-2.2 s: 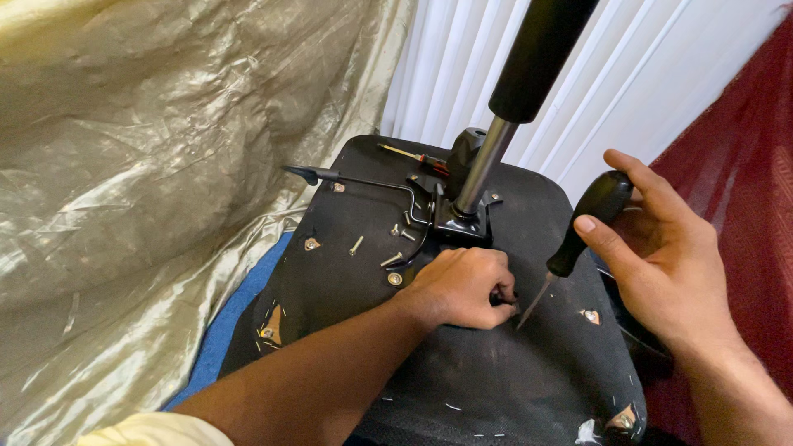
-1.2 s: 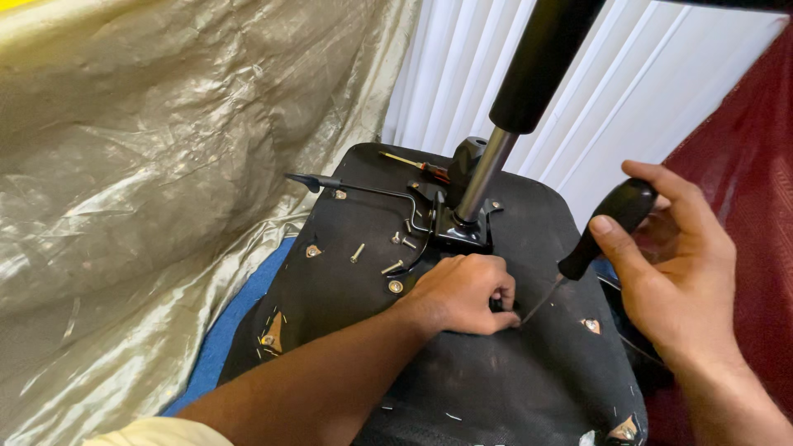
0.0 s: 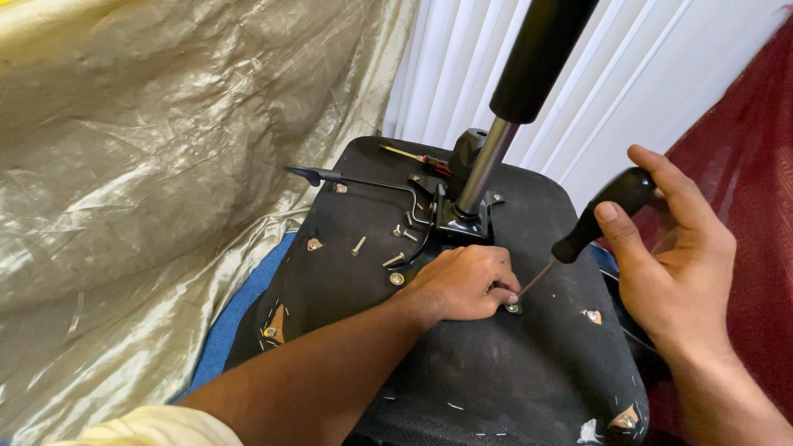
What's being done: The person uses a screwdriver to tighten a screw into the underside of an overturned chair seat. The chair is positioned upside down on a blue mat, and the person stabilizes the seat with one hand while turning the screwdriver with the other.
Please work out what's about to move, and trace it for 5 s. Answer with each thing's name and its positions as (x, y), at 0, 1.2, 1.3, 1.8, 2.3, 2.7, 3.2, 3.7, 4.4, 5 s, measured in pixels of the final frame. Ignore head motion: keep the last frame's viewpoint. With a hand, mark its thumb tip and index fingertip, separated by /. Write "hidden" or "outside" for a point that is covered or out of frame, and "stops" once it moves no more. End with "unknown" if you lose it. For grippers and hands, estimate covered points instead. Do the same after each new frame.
black-handled screwdriver: (586, 229) (585, 233) (588, 233) (594, 236) (593, 239) (585, 233) (586, 240) (588, 243) (599, 242) (601, 241)
left hand: (511, 300)/(513, 297) (524, 311)/(527, 277) (524, 311)/(527, 280) (522, 309)/(525, 288) (523, 310)/(528, 294) (528, 308)/(528, 277) (531, 312)/(535, 274) (528, 311)/(545, 288) (530, 309)/(540, 290) (529, 309)/(539, 294)
right hand: (600, 208)/(635, 152) (624, 203)/(626, 161) (641, 206)/(632, 164) (650, 194)/(648, 163) (642, 188)/(646, 168) (653, 192)/(634, 156) (641, 201)/(629, 185) (653, 192)/(641, 189) (646, 193)/(643, 171) (658, 188)/(648, 166)

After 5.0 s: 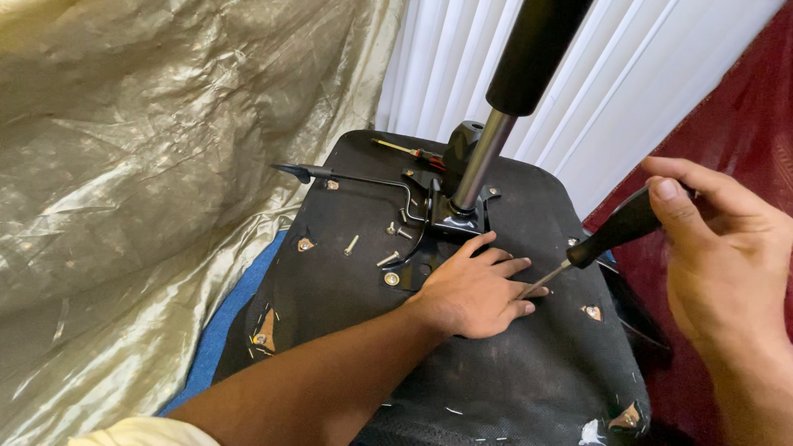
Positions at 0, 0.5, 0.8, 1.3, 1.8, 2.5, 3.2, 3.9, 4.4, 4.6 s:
left hand: (529, 308)/(540, 292) (531, 310)/(537, 291) (531, 312)/(537, 294) (530, 313)/(540, 295) (544, 308)/(536, 262) (533, 297)/(533, 266) (535, 296)/(536, 266) (532, 298)/(534, 267) (530, 297)/(535, 267) (530, 299)/(534, 274)
right hand: (665, 182)/(654, 159) (669, 179)/(654, 164) (675, 178)/(654, 168) (668, 183)/(665, 170) (683, 182)/(659, 166) (705, 185)/(659, 166) (692, 169)/(651, 171) (659, 179)/(652, 169) (684, 174)/(667, 158) (695, 184)/(661, 165)

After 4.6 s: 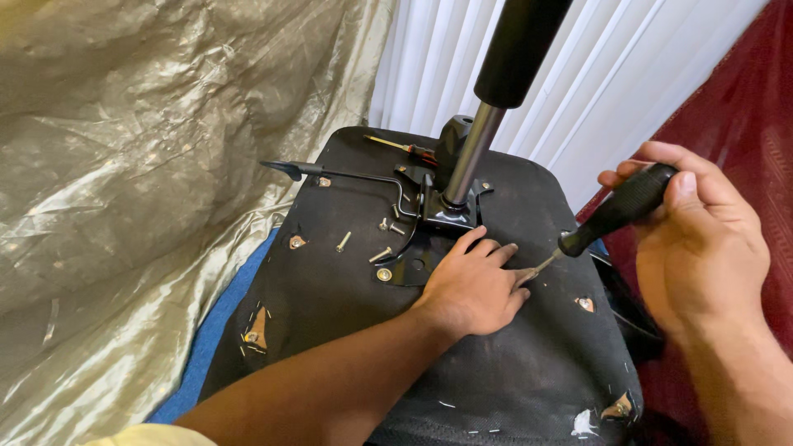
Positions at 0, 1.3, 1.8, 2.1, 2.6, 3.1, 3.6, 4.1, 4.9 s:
right hand: (685, 177)/(651, 158) (696, 165)/(670, 156) (699, 161)/(647, 150) (662, 170)/(644, 152) (687, 166)/(654, 156) (698, 167)/(659, 164) (714, 163)/(664, 151) (698, 165)/(661, 173) (635, 182)/(653, 159)

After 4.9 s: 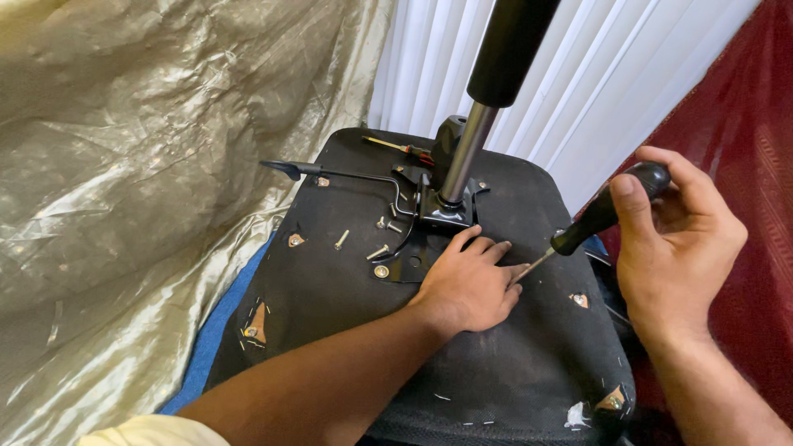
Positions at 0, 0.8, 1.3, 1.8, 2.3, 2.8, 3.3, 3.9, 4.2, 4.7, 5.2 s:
right hand: (625, 180)/(642, 157) (642, 178)/(640, 151) (689, 157)/(639, 145) (652, 167)/(638, 151) (669, 169)/(646, 164) (701, 154)/(648, 159) (675, 155)/(627, 154) (672, 160)/(621, 147) (647, 162)/(624, 156) (675, 160)/(631, 146) (663, 167)/(636, 141)

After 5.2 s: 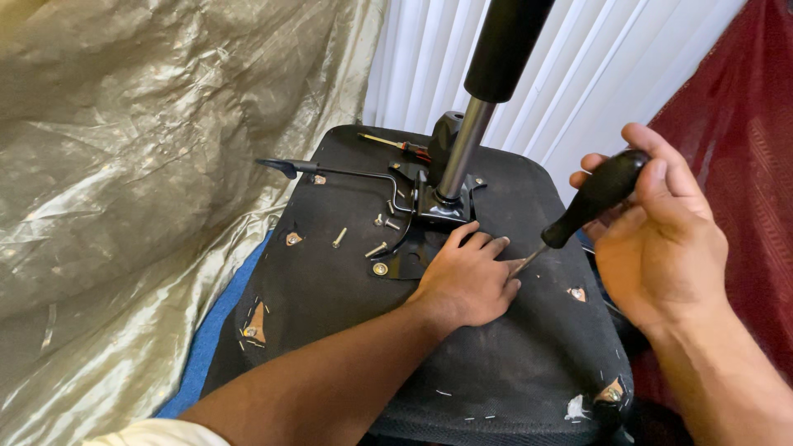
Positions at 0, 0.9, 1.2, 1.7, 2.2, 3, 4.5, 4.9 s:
right hand: (657, 162)/(631, 137) (627, 166)/(612, 155) (613, 177)/(612, 146) (602, 179)/(608, 148) (605, 185)/(612, 148) (653, 178)/(615, 161) (657, 163)/(626, 176) (694, 158)/(655, 174)

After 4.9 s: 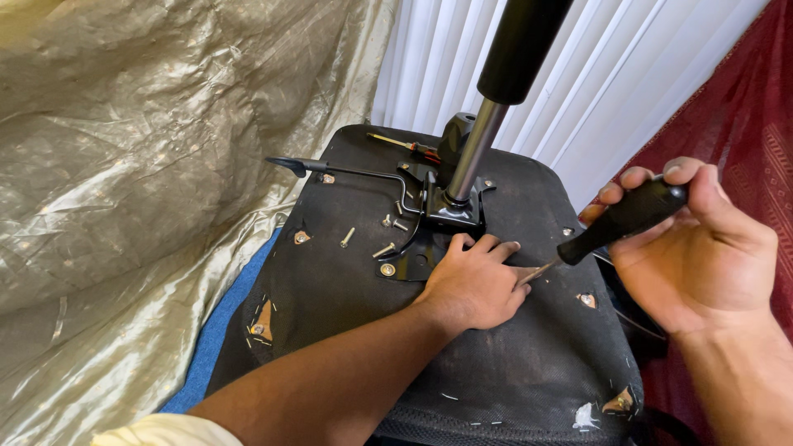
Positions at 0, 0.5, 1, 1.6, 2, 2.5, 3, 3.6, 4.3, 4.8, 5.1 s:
right hand: (718, 162)/(677, 179) (666, 176)/(670, 154) (666, 170)/(649, 175) (682, 175)/(646, 164) (694, 169)/(653, 159) (668, 167)/(646, 154) (674, 157)/(661, 163) (699, 165)/(658, 150) (687, 172)/(666, 152) (656, 174)/(654, 154) (681, 167)/(652, 142)

